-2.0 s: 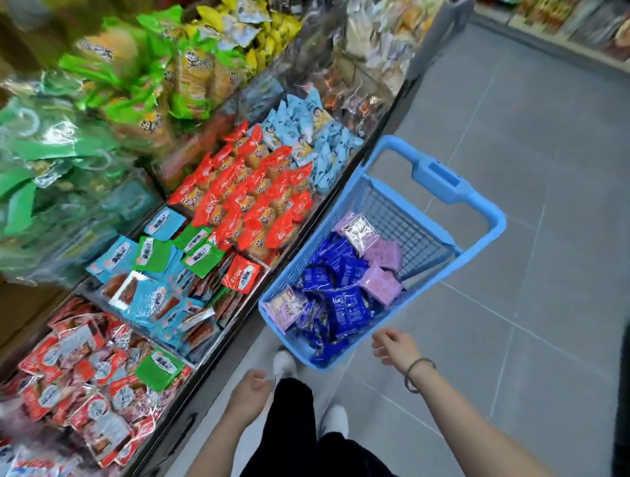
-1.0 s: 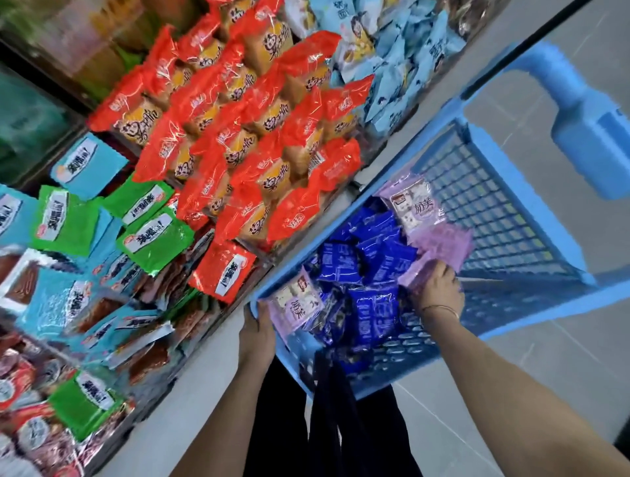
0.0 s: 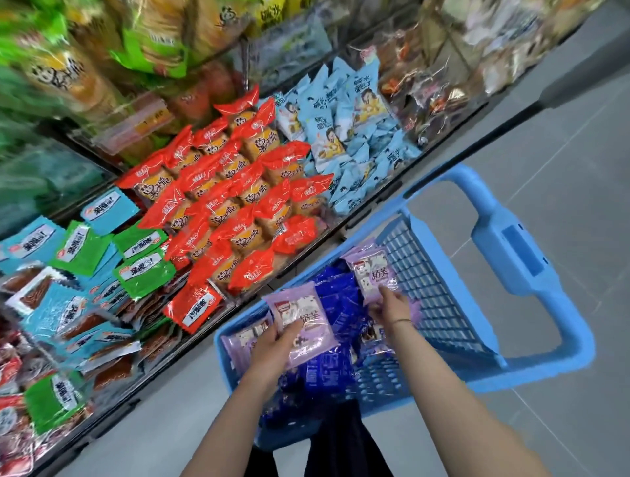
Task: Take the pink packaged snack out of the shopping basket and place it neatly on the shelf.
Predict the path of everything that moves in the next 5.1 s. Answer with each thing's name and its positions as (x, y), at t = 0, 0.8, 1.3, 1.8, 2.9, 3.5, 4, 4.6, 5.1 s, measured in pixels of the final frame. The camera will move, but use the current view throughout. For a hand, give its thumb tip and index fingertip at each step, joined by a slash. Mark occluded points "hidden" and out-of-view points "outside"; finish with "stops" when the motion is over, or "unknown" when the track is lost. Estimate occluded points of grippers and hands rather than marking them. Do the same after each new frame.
pink snack packet: (301, 321) (287, 331) hidden hidden outside outside hidden hidden hidden
pink snack packet: (398, 311) (324, 321) (293, 321) (278, 333) outside outside hidden hidden hidden
pink snack packet: hidden (395, 309) (395, 309) (391, 306) outside outside hidden hidden hidden
left hand: (299, 316)/(296, 313) (298, 322)/(309, 324) (310, 321)/(295, 312) (293, 336)/(282, 325) outside unknown
right hand: (376, 287)/(377, 294) (326, 334)/(328, 347) (373, 312)/(371, 324) (380, 316)/(386, 319) outside outside unknown

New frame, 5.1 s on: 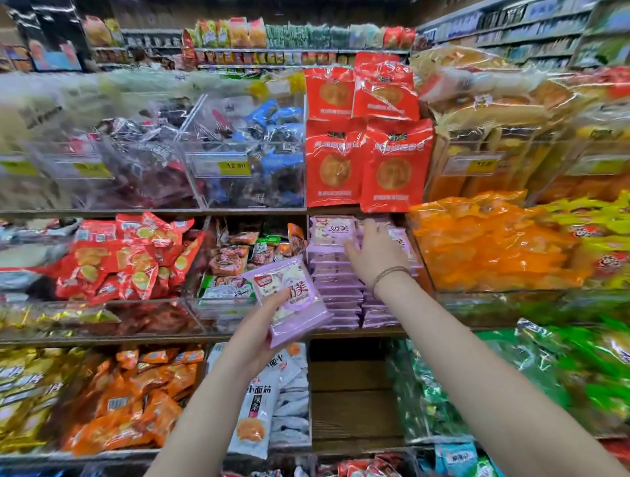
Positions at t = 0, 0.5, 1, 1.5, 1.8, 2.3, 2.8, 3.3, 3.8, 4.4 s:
pink snack packet: hidden (324, 311) (317, 301) (329, 299) (335, 299) (334, 296) (343, 215) (331, 221) (336, 228) hidden
pink snack packet: (287, 298) (356, 271) (387, 234) (394, 238) (394, 238) (394, 238) (394, 238) (394, 238) (394, 238) hidden
left hand: (292, 288)/(295, 288) (328, 292)/(328, 292) (318, 298)/(321, 297) (328, 293)/(333, 290) (334, 293)/(338, 291) (329, 288)/(335, 287) (335, 261)/(311, 229) (332, 260)/(317, 242) (344, 403)/(346, 402) outside
right hand: (350, 234)/(362, 229) (376, 262)/(377, 272) (393, 236)/(407, 232) (405, 264)/(427, 244) (392, 259)/(399, 276) (384, 273)/(386, 285) (365, 225)/(358, 233) (350, 225)/(355, 232) (433, 405)/(425, 405) outside

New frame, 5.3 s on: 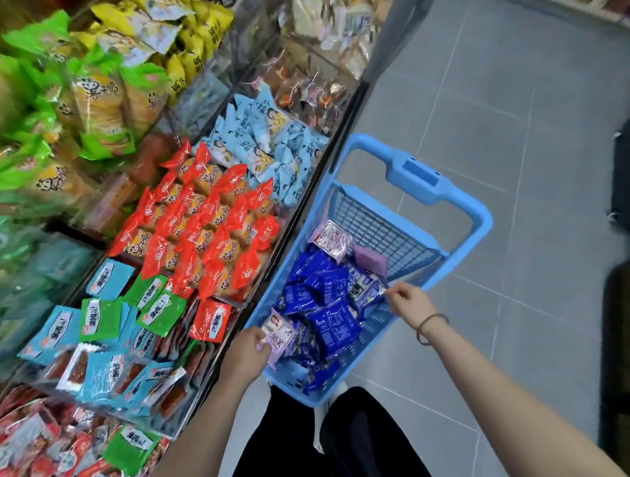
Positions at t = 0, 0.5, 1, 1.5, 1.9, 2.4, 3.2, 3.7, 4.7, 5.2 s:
pink snack packet: (278, 334) (284, 329) (279, 335) (300, 288) (302, 296) hidden hidden hidden hidden hidden
pink snack packet: (370, 260) (365, 255) (364, 258) (327, 268) (321, 279) (285, 305) (278, 337) (188, 413) outside hidden
pink snack packet: (332, 240) (332, 240) (332, 240) (332, 240) (332, 240) (332, 239) (357, 263) (301, 301) hidden hidden
left hand: (266, 344)/(264, 341) (268, 341)/(261, 320) (285, 335)/(267, 330) (319, 273)/(304, 274) (320, 272)/(292, 271) (301, 303)/(272, 300) (295, 337)/(273, 329) (206, 421)/(177, 407) outside unknown
right hand: (393, 294)/(384, 296) (380, 271)/(379, 255) (376, 264)/(378, 259) (340, 294)/(336, 284) (344, 272)/(337, 264) (347, 252)/(348, 255) (361, 266)/(356, 263) (308, 305)/(315, 299) outside unknown

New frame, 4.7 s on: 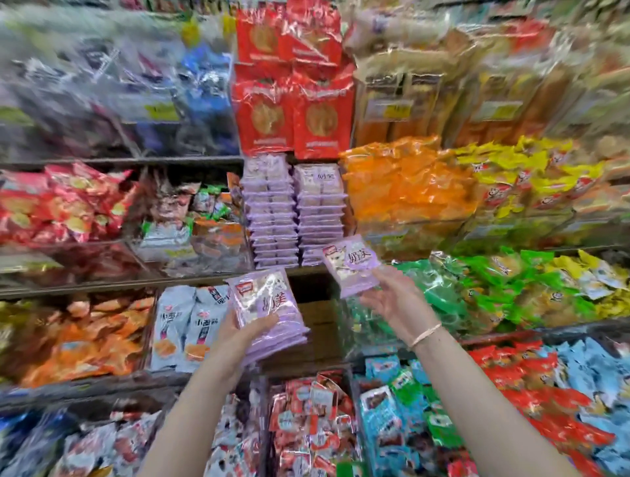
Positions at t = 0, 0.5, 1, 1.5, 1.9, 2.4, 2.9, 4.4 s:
pink snack packet: hidden hidden hidden hidden (247, 241) (244, 241) (267, 241) (318, 153)
pink snack packet: (266, 308) (257, 243) (258, 234) (266, 229) (263, 141) (261, 158) stops
pink snack packet: (351, 265) (314, 152) (309, 160) (295, 151) (295, 151) (295, 151) (295, 151) hidden
left hand: (286, 325)/(260, 302) (275, 254)/(260, 236) (270, 241)/(258, 228) (256, 216)/(263, 220) (215, 213)/(242, 213) (213, 213)/(239, 212) (250, 223)/(269, 224) (275, 389)/(279, 380)
right hand: (368, 272)/(371, 269) (322, 158)/(330, 155) (318, 175)/(342, 157) (286, 234)/(289, 245) (280, 142)/(280, 152) (266, 168)/(281, 158) (278, 235)/(277, 242) (377, 389)/(371, 394)

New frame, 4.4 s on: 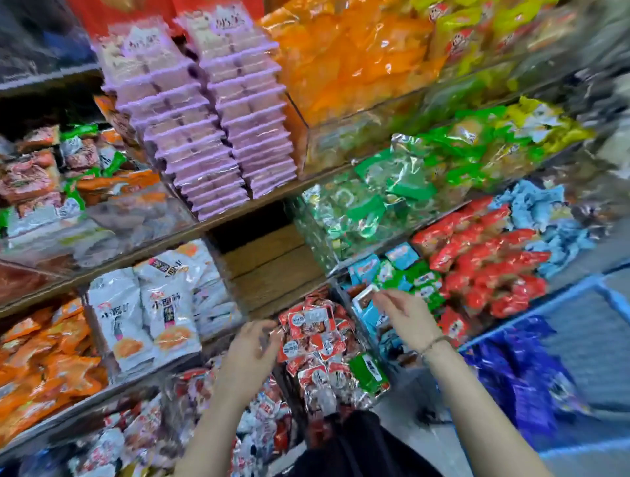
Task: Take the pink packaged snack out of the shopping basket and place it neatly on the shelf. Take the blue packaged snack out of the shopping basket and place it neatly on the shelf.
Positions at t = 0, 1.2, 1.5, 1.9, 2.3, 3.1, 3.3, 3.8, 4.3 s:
blue snack packet: hidden (564, 412) (534, 404) (530, 394) (560, 373) (509, 367) (501, 370) (506, 377) (505, 374)
blue snack packet: hidden hidden hidden hidden hidden (531, 405) (526, 410) (528, 390) (534, 398)
left hand: (276, 336)/(277, 326) (476, 447)/(474, 444) (466, 406)/(450, 407) (465, 405)/(457, 407) (490, 377)/(490, 382) (500, 373)/(494, 360) (486, 357)/(483, 353) (518, 367)/(504, 370) (529, 381)/(513, 373)
right hand: (377, 298)/(371, 303) (608, 439)/(607, 444) (526, 406)/(551, 403) (509, 408)/(544, 405) (560, 380)/(572, 384) (537, 406)/(551, 396) (526, 413)/(531, 406) (543, 411)/(535, 390) (543, 395)/(539, 392)

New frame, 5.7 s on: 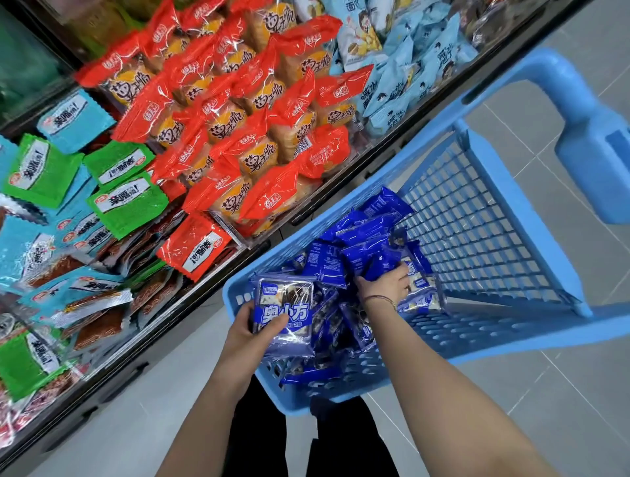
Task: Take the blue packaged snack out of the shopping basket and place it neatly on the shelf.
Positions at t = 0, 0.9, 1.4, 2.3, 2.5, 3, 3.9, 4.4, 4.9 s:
blue snack packet: (285, 314) (243, 351) (31, 437) outside outside outside outside outside outside
blue snack packet: (382, 264) (421, 275) (245, 388) outside outside outside outside outside outside
left hand: (286, 315)/(277, 301) (246, 364)/(231, 337) (24, 456)/(29, 418) outside outside outside outside outside outside
right hand: (353, 278)/(398, 266) (413, 318)/(416, 290) (285, 322)/(276, 319) outside outside outside outside outside outside

